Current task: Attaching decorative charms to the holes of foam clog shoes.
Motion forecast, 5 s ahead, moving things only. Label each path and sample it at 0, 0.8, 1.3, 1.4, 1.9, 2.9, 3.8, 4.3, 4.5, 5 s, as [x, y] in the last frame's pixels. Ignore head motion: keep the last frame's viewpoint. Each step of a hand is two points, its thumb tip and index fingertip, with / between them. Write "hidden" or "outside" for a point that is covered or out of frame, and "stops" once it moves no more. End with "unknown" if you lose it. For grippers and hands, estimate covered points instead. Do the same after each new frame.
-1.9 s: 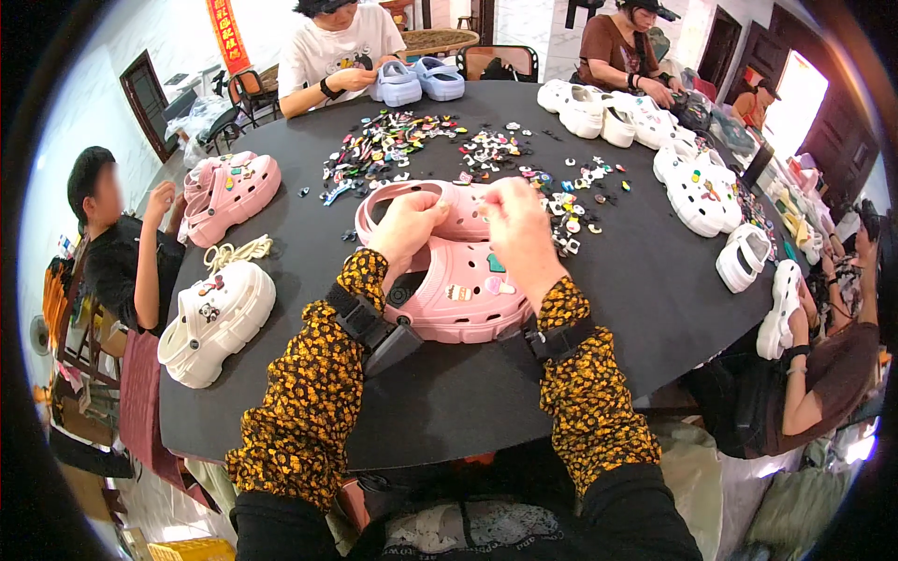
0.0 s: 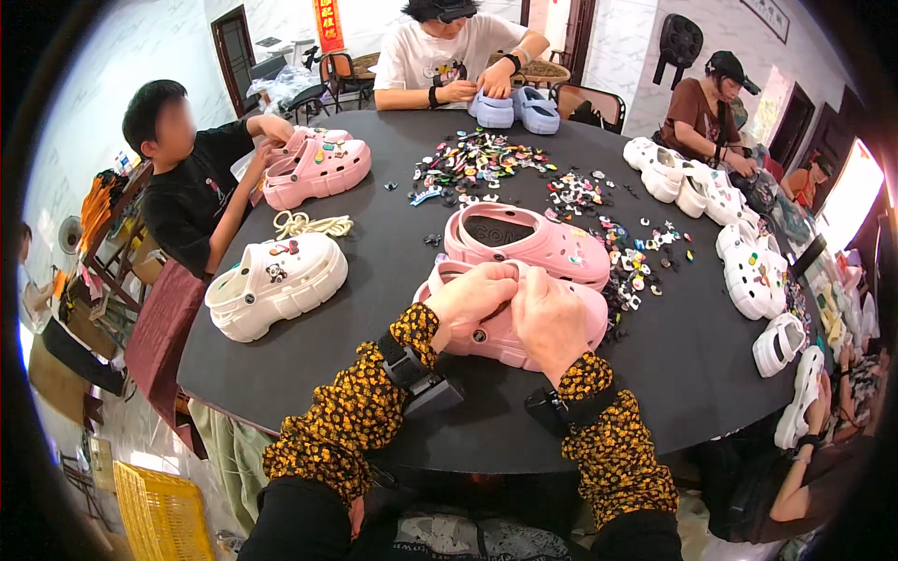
left hand: [519, 290]/[533, 286] [512, 284]/[513, 293] [523, 293]/[530, 291] [524, 293]/[531, 291] [523, 287]/[531, 286] [520, 282]/[529, 282] [520, 279]/[526, 281] [525, 276]/[528, 283] [522, 270]/[513, 272] [538, 220]/[519, 230]
right hand: [519, 285]/[527, 279] [627, 241]/[631, 245] [626, 243]/[626, 246] [620, 241]/[619, 243] [569, 255]/[568, 249] [546, 267]/[553, 269] [551, 275]/[555, 270] [586, 252]/[589, 253] [630, 243]/[630, 249] [645, 245]/[642, 248]

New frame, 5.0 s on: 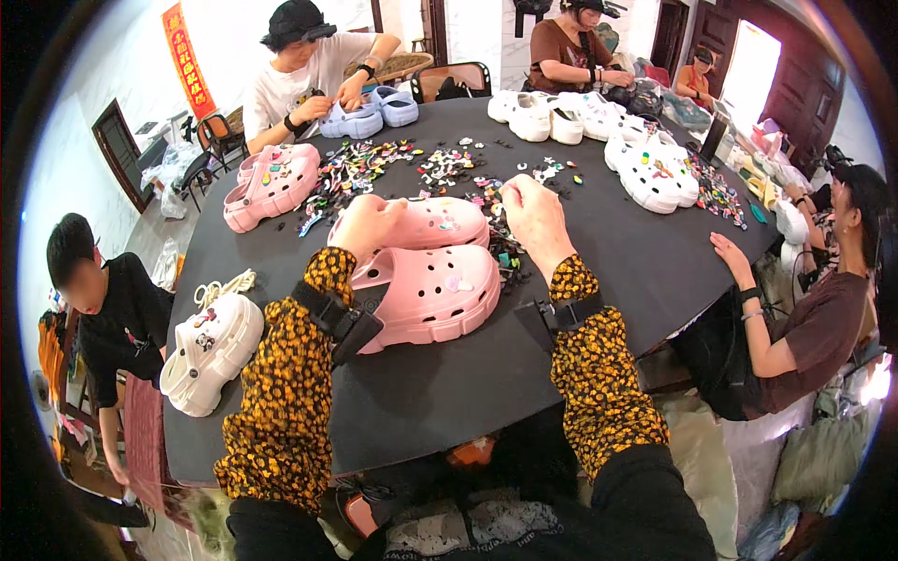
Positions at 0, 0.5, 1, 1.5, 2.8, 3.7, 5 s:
left hand: [402, 205]/[391, 221] [411, 232]/[408, 245] [418, 248]/[414, 252] [420, 254]/[421, 251] [422, 244]/[420, 251] [418, 241]/[415, 241] [416, 235]/[412, 243]
right hand: [509, 186]/[510, 190] [480, 182]/[476, 182] [406, 195]/[406, 194] [399, 194]/[406, 188] [446, 197]/[445, 190] [498, 189]/[498, 184] [464, 237]/[458, 222]

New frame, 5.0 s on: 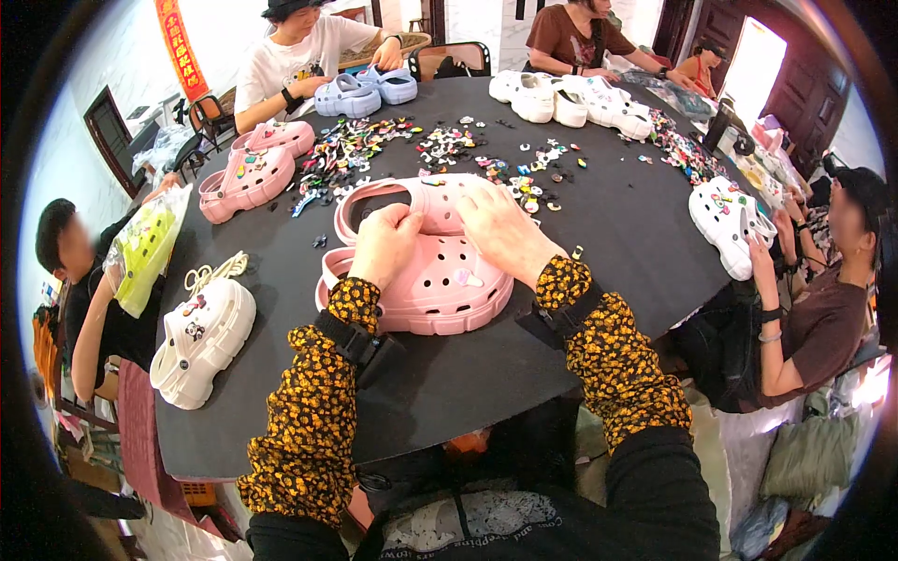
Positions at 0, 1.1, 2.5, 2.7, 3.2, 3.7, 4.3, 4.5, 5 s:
pink foam clog: [417, 285] [417, 285] [421, 288] [420, 288] [420, 287] [434, 289] stops
lime green and black charm: hidden hidden [520, 215] [522, 212] [527, 195] [503, 203] [463, 256] [471, 257] [474, 269]
left hand: [417, 217]/[412, 225] [391, 215]/[387, 204] [415, 249]/[424, 250] [411, 251]/[423, 251] [413, 254]/[424, 248] [427, 267]/[438, 258] [440, 286]/[450, 269] [445, 288]/[455, 269] unknown
right hand: [467, 220]/[461, 204] [539, 198]/[539, 194] [529, 216]/[518, 218] [532, 211]/[520, 211] [537, 193]/[527, 190] [513, 201]/[503, 191] [477, 255]/[469, 245] [487, 259]/[474, 249] [491, 265]/[481, 258]

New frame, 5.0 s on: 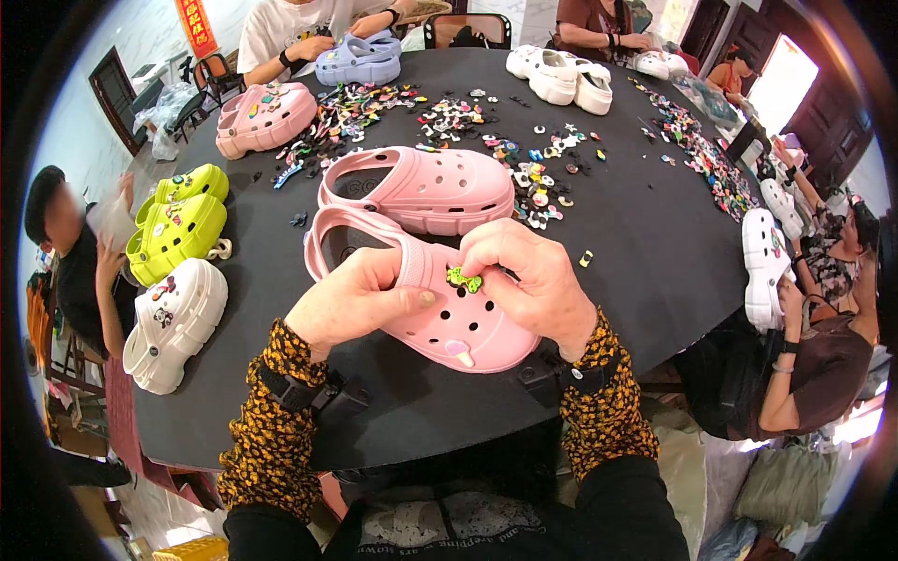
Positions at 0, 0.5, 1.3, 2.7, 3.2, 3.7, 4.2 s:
pink foam clog: [423, 294] [422, 294] [423, 291] [402, 301] [405, 300] [405, 297] [419, 267]
teal T-shirt charm: hidden hidden hidden hidden [511, 232] [511, 222] [458, 227]
lime green and black charm: [464, 279] [450, 280] [458, 254] hidden hidden hidden hidden
right hand: [487, 274]/[474, 267] [478, 289]/[472, 273] [475, 266]/[467, 246] [506, 235]/[508, 228] [517, 226]/[518, 220] [517, 211]/[508, 211] [470, 220]/[470, 207]

